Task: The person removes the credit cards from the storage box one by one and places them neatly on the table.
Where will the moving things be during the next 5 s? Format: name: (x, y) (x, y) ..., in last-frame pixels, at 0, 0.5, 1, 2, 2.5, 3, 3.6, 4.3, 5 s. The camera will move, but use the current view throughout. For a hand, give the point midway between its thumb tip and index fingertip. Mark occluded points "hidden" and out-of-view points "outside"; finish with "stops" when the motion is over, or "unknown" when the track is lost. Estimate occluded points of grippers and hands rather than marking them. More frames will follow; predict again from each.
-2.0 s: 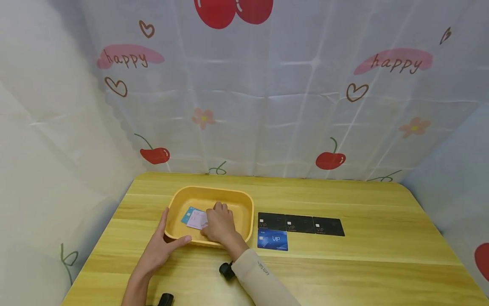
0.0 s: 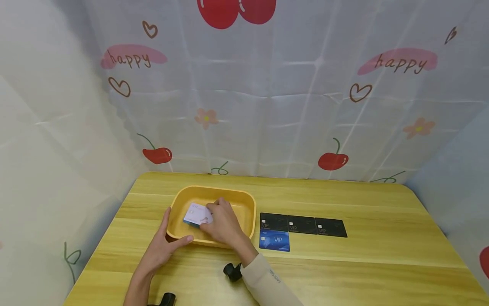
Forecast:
pale pink patterned card: (201, 215) (203, 221) (215, 225) (234, 236) (247, 240) (264, 245) (277, 245) (300, 247) (306, 244)
right hand: (207, 216) (208, 223) (218, 227) (237, 237) (250, 241) (267, 246) (280, 247) (301, 247) (308, 244)

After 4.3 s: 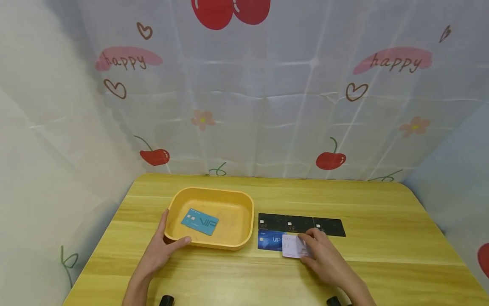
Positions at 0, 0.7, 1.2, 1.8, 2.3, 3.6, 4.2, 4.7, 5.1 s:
right hand: (300, 247) (307, 244) (306, 245) (307, 244) (306, 244) (287, 233) (262, 234) (243, 231) (236, 229)

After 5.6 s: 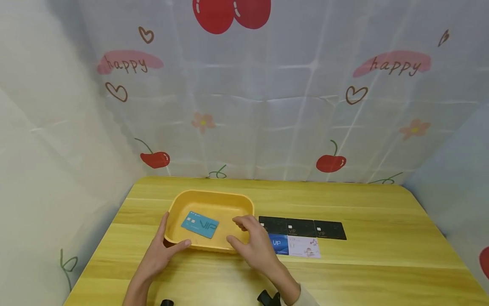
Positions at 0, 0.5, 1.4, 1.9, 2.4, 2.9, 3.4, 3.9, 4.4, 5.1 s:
right hand: (231, 229) (223, 225) (207, 219) (206, 218) (204, 223) (211, 230) (211, 228) (211, 226) (208, 222) (206, 219)

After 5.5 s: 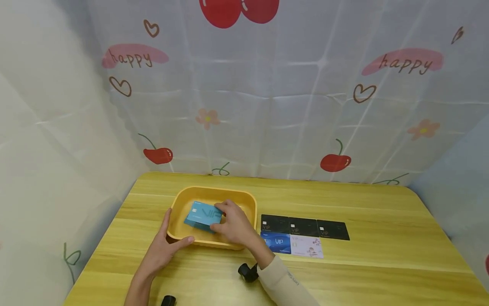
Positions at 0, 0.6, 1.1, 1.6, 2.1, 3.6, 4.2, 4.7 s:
teal VIP card: (205, 214) (211, 221) (220, 225) (230, 227) (238, 228) (281, 243) (306, 246) (320, 251)
right hand: (214, 215) (220, 222) (229, 228) (239, 230) (245, 231) (287, 245) (312, 247) (326, 252)

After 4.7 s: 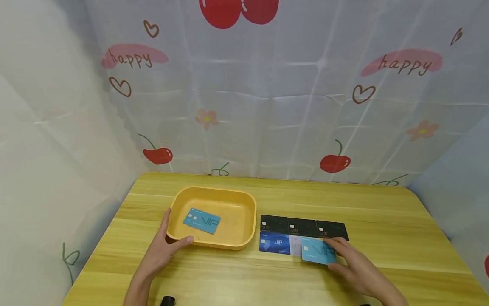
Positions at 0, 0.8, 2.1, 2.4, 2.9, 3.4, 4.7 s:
teal VIP card: (319, 252) (338, 255) (338, 250) stops
right hand: (325, 253) (344, 256) (347, 249) (347, 249) (348, 249) (348, 244) (304, 234)

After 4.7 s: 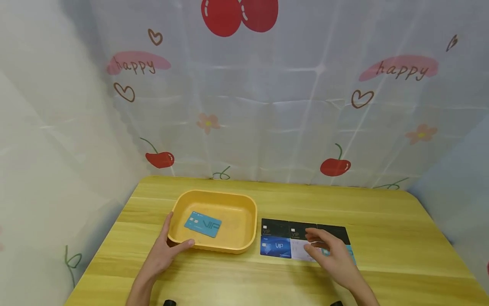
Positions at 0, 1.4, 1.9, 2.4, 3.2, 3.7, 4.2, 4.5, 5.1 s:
right hand: (305, 237) (261, 231) (242, 227) (229, 223) (211, 219) (202, 220) (199, 222) (201, 224) (205, 229)

